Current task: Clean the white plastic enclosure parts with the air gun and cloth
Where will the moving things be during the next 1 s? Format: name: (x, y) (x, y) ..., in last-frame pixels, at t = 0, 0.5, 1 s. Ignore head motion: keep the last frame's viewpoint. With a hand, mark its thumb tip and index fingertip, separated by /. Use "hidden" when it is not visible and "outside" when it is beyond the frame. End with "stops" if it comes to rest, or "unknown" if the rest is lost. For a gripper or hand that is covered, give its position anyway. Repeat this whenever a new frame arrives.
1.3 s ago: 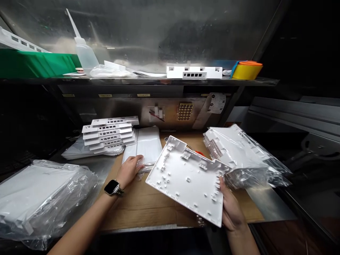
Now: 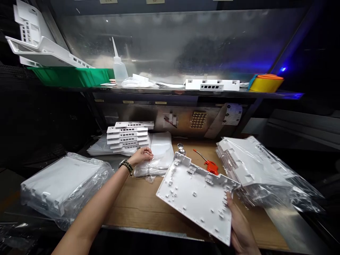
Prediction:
white plastic enclosure shell: (198, 196) (182, 173) (175, 168)
left hand: (154, 154)/(154, 154) (160, 157)/(158, 156) (155, 146)/(155, 142)
right hand: (224, 192)/(215, 188) (196, 180)/(194, 173) (184, 178)/(186, 168)

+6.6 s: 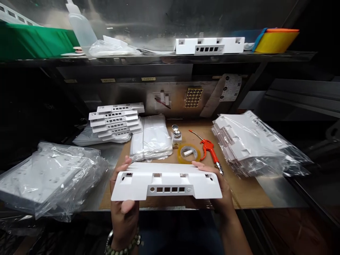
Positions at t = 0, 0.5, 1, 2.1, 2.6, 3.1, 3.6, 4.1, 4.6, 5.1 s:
white plastic enclosure shell: (166, 182) (178, 185) (173, 179) (158, 178) (173, 177) (156, 183) (128, 177) (132, 160) (135, 157) (133, 162)
small folded white cloth: (188, 152) (188, 152) (188, 152) (188, 152) (188, 152) (187, 152) (186, 151) (179, 133) (129, 196) (140, 194)
left hand: (139, 187)/(130, 166) (113, 168)/(143, 158) (116, 179)/(144, 173) (124, 184)/(132, 181) (138, 194)/(145, 187) (116, 175)/(135, 163) (103, 180)/(109, 168) (113, 162)/(121, 152) (127, 165)/(134, 147) (127, 168)/(123, 149)
right hand: (199, 182)/(200, 170) (213, 189)/(212, 181) (223, 183)/(209, 174) (202, 180)/(198, 169) (207, 177)/(207, 172) (202, 184)/(194, 181) (185, 149)/(185, 149) (178, 132)/(178, 135) (131, 199)/(125, 196) (136, 198)/(132, 198)

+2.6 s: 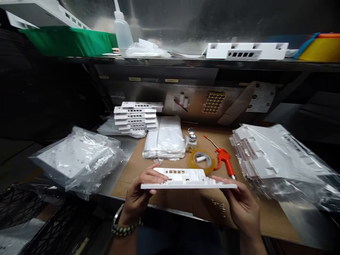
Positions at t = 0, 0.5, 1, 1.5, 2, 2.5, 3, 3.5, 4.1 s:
white plastic enclosure shell: (187, 181) (168, 182) (141, 171) (148, 156) (152, 153) (150, 158) (154, 157) (149, 163) (147, 169)
small folded white cloth: (201, 159) (200, 158) (199, 156) (193, 136) (143, 189) (154, 190) (152, 190) (210, 161) (199, 169)
left hand: (154, 190)/(160, 185) (132, 167)/(149, 159) (119, 169)/(125, 160) (131, 154)/(139, 147) (145, 159)/(152, 143) (145, 163)/(143, 143) (147, 164)/(151, 147) (122, 172)/(127, 149) (115, 180)/(119, 150)
right hand: (222, 188)/(222, 182) (218, 195)/(210, 189) (198, 154)/(198, 154) (193, 135)/(193, 139) (147, 193)/(142, 189) (151, 193)/(147, 192) (151, 194)/(148, 193) (207, 162)/(207, 161) (201, 171)/(198, 168)

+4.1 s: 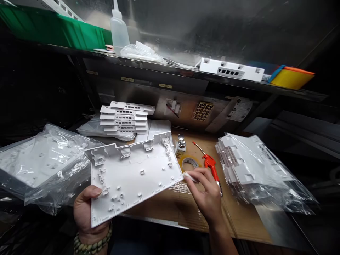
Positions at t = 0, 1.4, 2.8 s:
white plastic enclosure shell: (134, 176) (149, 197) (145, 171)
small folded white cloth: (188, 176) (155, 169) (197, 167)
left hand: (95, 189)/(104, 154) (151, 207)/(143, 167) (119, 169)/(135, 154)
right hand: (190, 178)/(187, 176) (157, 173)/(153, 169) (194, 165)/(199, 161)

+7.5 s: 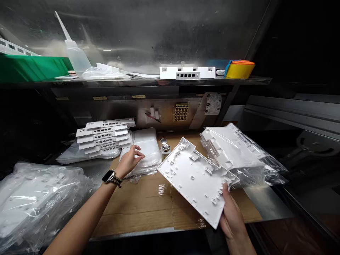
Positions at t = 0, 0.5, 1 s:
white plastic enclosure shell: (197, 181) (126, 178) (142, 179)
clear plastic bag: (144, 151) (144, 142) (144, 140)
right hand: (222, 182)/(213, 177) (153, 160)/(148, 164) (166, 167)/(159, 169)

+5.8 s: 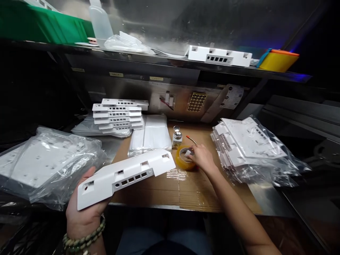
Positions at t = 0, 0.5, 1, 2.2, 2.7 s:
white plastic enclosure shell: (126, 177) (127, 175) (134, 172) (136, 166) (144, 166)
small folded white cloth: (188, 154) (190, 147) (187, 163) (117, 203) (143, 186)
left hand: (92, 171)/(107, 165) (93, 171)/(109, 164) (99, 171)/(110, 163) (115, 168)/(127, 153) (108, 173)/(118, 157)
right hand: (189, 154)/(189, 151) (191, 149)/(187, 145) (185, 166)/(187, 163) (123, 204)/(117, 201) (147, 189)/(144, 184)

